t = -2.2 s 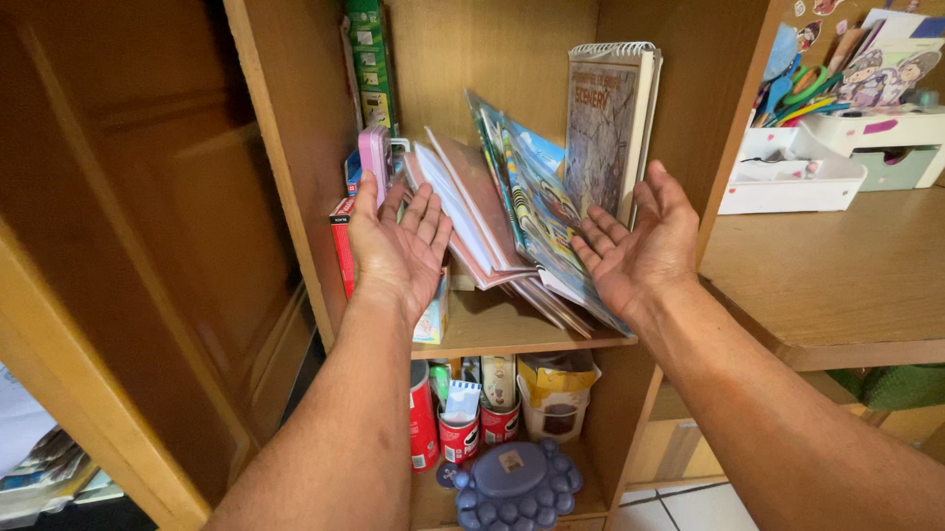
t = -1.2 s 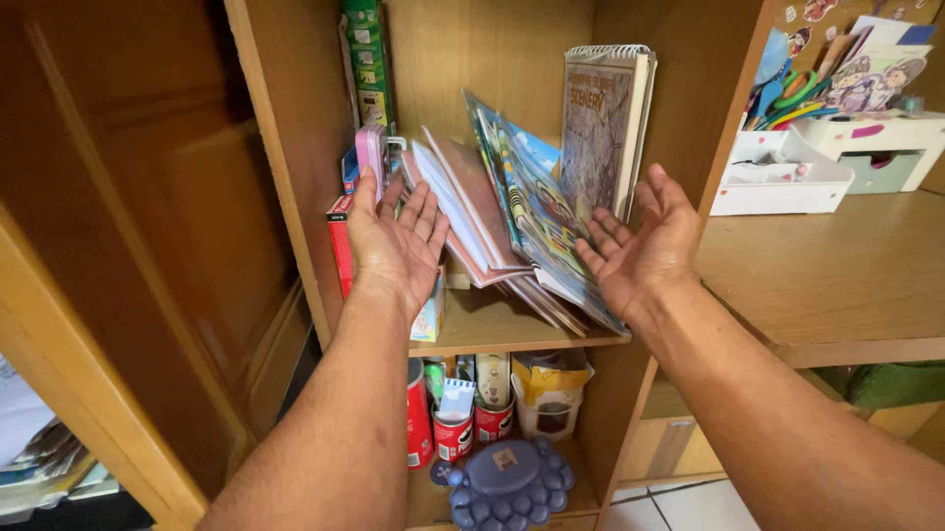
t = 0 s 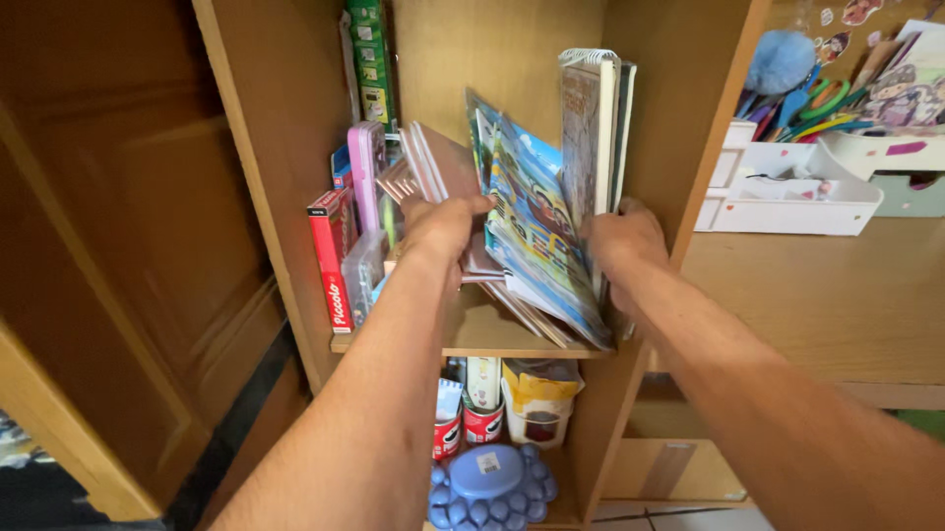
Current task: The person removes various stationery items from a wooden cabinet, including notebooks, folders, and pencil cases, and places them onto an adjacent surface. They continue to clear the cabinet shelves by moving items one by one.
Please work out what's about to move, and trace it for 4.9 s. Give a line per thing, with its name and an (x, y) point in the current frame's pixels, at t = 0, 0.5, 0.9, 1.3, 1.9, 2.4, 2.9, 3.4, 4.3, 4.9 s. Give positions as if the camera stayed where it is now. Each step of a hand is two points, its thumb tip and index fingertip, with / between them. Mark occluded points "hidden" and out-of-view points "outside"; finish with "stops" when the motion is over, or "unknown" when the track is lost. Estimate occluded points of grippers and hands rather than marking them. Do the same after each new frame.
spiral-bound Scenery sketchbooks: (594, 170) (585, 160) (598, 157) (590, 139) (557, 165) (644, 143) (673, 175) (827, 193) outside (886, 298)
bunch of large brown-covered notebooks: (450, 184) (454, 208) stops
left hand: (490, 200)/(434, 201) (519, 219)/(461, 155) (525, 227)/(477, 161) (524, 215)/(477, 156) (556, 236)/(512, 168) (478, 232)/(428, 247) (527, 258)/(449, 232) (612, 303)/(547, 278) (853, 309)/(789, 281) (728, 259)/(718, 216)
right hand: (590, 231)/(597, 217) (589, 208)/(627, 187) (611, 224)/(631, 198) (607, 203)/(638, 193) (578, 248)/(595, 205) (636, 207)/(665, 181) (695, 194)/(740, 164) outside outside (936, 269)/outside

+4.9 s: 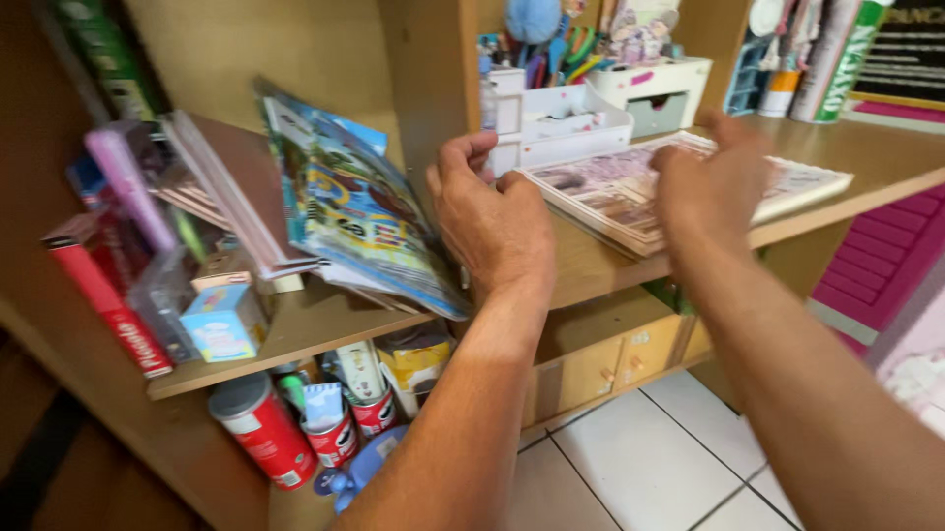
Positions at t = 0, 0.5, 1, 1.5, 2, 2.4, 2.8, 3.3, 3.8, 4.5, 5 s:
bunch of colorful textbooks with one brown cover: (362, 207) (317, 187) (354, 196) (348, 179) (378, 170) (403, 187) (427, 202) (480, 202) (586, 175) (716, 205) (767, 201)
bunch of large brown-covered notebooks: (239, 192) (229, 176) (271, 182) (291, 202) stops
left hand: (504, 180)/(487, 142) (265, 219)/(181, 241) (281, 229)/(258, 215) (334, 202)/(303, 206) (388, 189)/(387, 197) (396, 189)/(414, 202) (399, 233)/(447, 235) (397, 233)/(444, 224) (535, 209)/(529, 179) (627, 125)/(650, 135) (686, 136)/(683, 155)
right hand: (663, 158)/(703, 119) (333, 310)/(354, 191) (386, 241)/(399, 201) (385, 241)/(396, 220) (390, 245)/(422, 238) (422, 229)/(436, 211) (437, 221)/(457, 218) (607, 222)/(606, 214) (763, 264)/(730, 238) (777, 211)/(751, 208) (805, 223)/(804, 224)

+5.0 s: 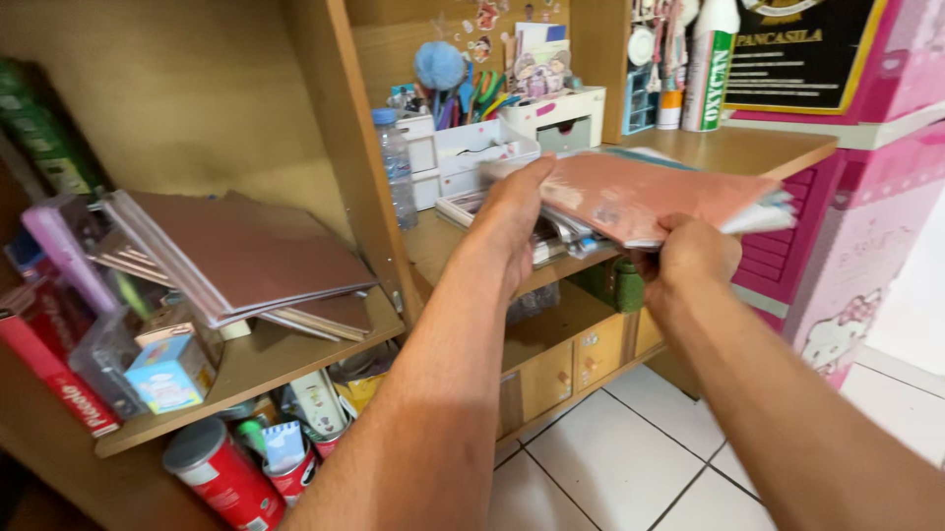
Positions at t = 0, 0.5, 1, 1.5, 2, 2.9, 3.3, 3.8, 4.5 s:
bunch of colorful textbooks with one brown cover: (635, 196) (589, 186) (602, 195) (588, 192) (542, 187) (495, 209) stops
bunch of large brown-covered notebooks: (236, 251) (236, 251) (236, 251) (236, 251) (236, 251) (222, 237) (257, 220) (366, 255) (409, 210)
left hand: (552, 150)/(561, 165) (486, 154)/(502, 161) (524, 164)/(486, 180) (525, 192)/(435, 190) (477, 184)/(457, 179) (205, 288)/(184, 257) (252, 249)/(224, 230) (297, 221)/(326, 232) (263, 246)/(302, 234)
right hand: (666, 211)/(670, 212) (579, 214)/(580, 247) (665, 214)/(677, 204) (645, 172)/(637, 177) (544, 176)/(540, 193) (202, 268)/(242, 258) (242, 231)/(285, 223) (322, 264)/(317, 222) (471, 182)/(467, 165)

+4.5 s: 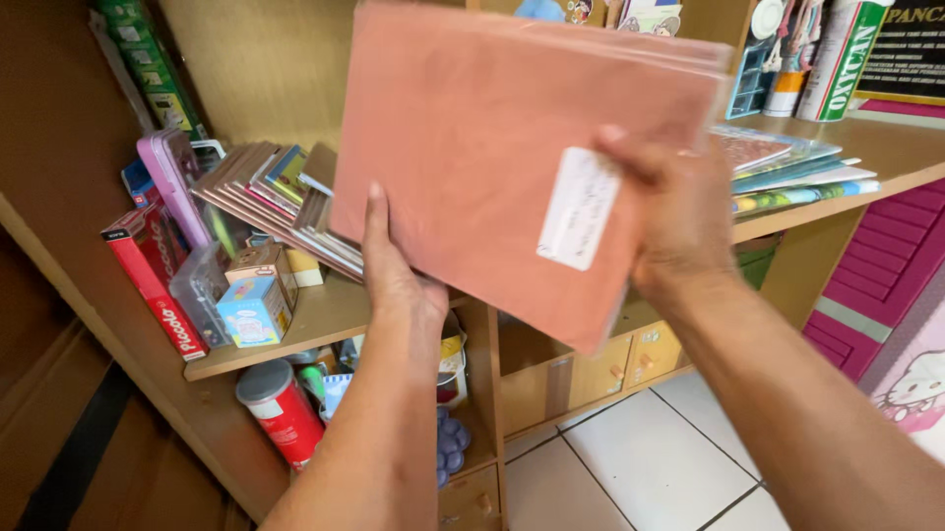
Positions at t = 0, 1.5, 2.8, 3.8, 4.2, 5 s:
bunch of large brown-covered notebooks: (517, 170) (723, 142) (659, 165) stops
bunch of tan and brown notebooks with red label: (322, 192) (322, 192) (348, 227) (343, 216) (371, 214) (409, 211)
small bunch of pinkish-brown notebooks: (325, 245) (325, 245) (353, 254) (324, 222) (357, 232) (390, 209)
left hand: (376, 188)/(407, 183) (610, 111)/(592, 119) (315, 228)/(297, 218) (338, 228)/(327, 216) (337, 222)/(333, 218) (422, 229)/(434, 231)
right hand: (612, 138)/(605, 121) (762, 151)/(749, 156) (317, 185)/(323, 164) (352, 272)/(365, 206) (393, 210)/(387, 166) (416, 196)/(424, 156)

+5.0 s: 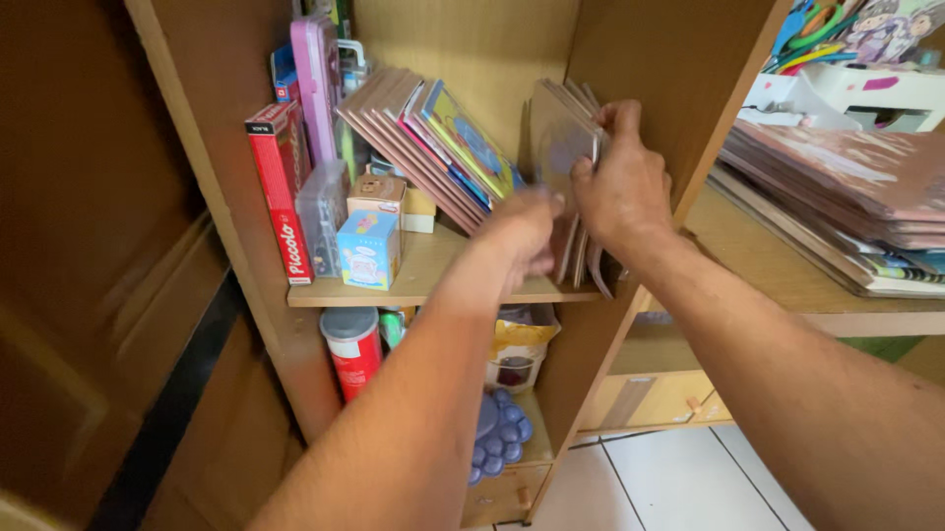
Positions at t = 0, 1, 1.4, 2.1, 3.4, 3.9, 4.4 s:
bunch of tan and brown notebooks with red label: (576, 177) (663, 230) (650, 220) (722, 97) outside stops
small bunch of pinkish-brown notebooks: (552, 170) (634, 234) (574, 237) (640, 295) (640, 295) (534, 201) (597, 129)
left hand: (559, 200)/(564, 204) (635, 131)/(612, 186) (560, 172)/(559, 183) (554, 105)/(530, 120) (551, 194)/(466, 162) (489, 219)/(480, 208) (439, 208)/(462, 181)
right hand: (580, 160)/(607, 113) (657, 164)/(664, 163) (655, 220)/(663, 128) (815, 147)/(856, 11) (825, 144)/(821, 186) (666, 183)/(654, 198) (674, 151)/(635, 143)

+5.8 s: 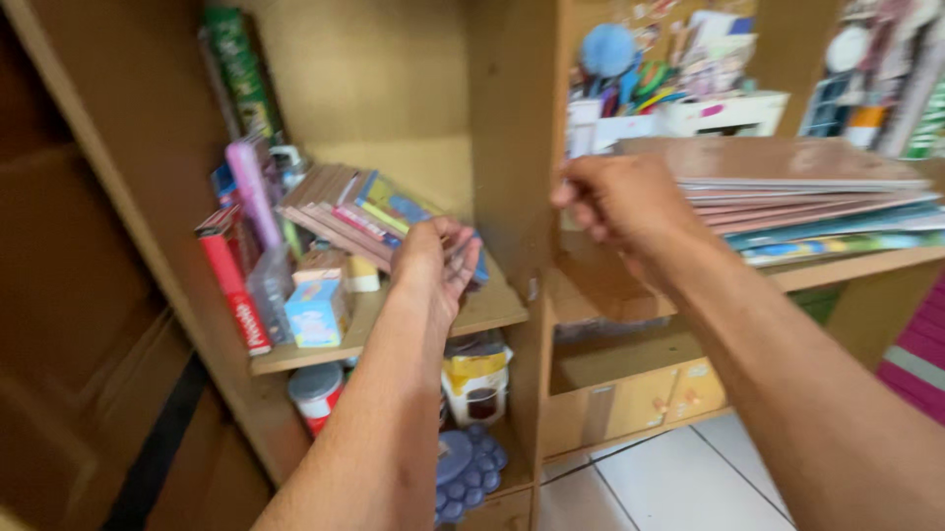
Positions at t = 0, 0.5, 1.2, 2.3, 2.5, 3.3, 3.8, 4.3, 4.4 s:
bunch of exercise books with yellow-blue cover: (399, 218) (397, 218) (401, 214) (419, 256) (413, 249) (650, 247) (845, 117) (798, 137) (791, 139)
left hand: (451, 223)/(456, 222) (410, 273)/(367, 237) (416, 285)/(342, 250) (443, 264)/(400, 268) (391, 248)/(366, 258) (520, 178)/(545, 166) (725, 22)/(715, 42) (547, 162)/(555, 162) (494, 197)/(502, 192)
right hand: (568, 169)/(568, 198) (416, 262)/(441, 232) (427, 245)/(440, 236) (478, 324)/(471, 286) (475, 284)/(496, 252) (738, 205)/(687, 218) (917, 132)/(889, 141) (795, 147)/(853, 147) (734, 137)/(773, 132)

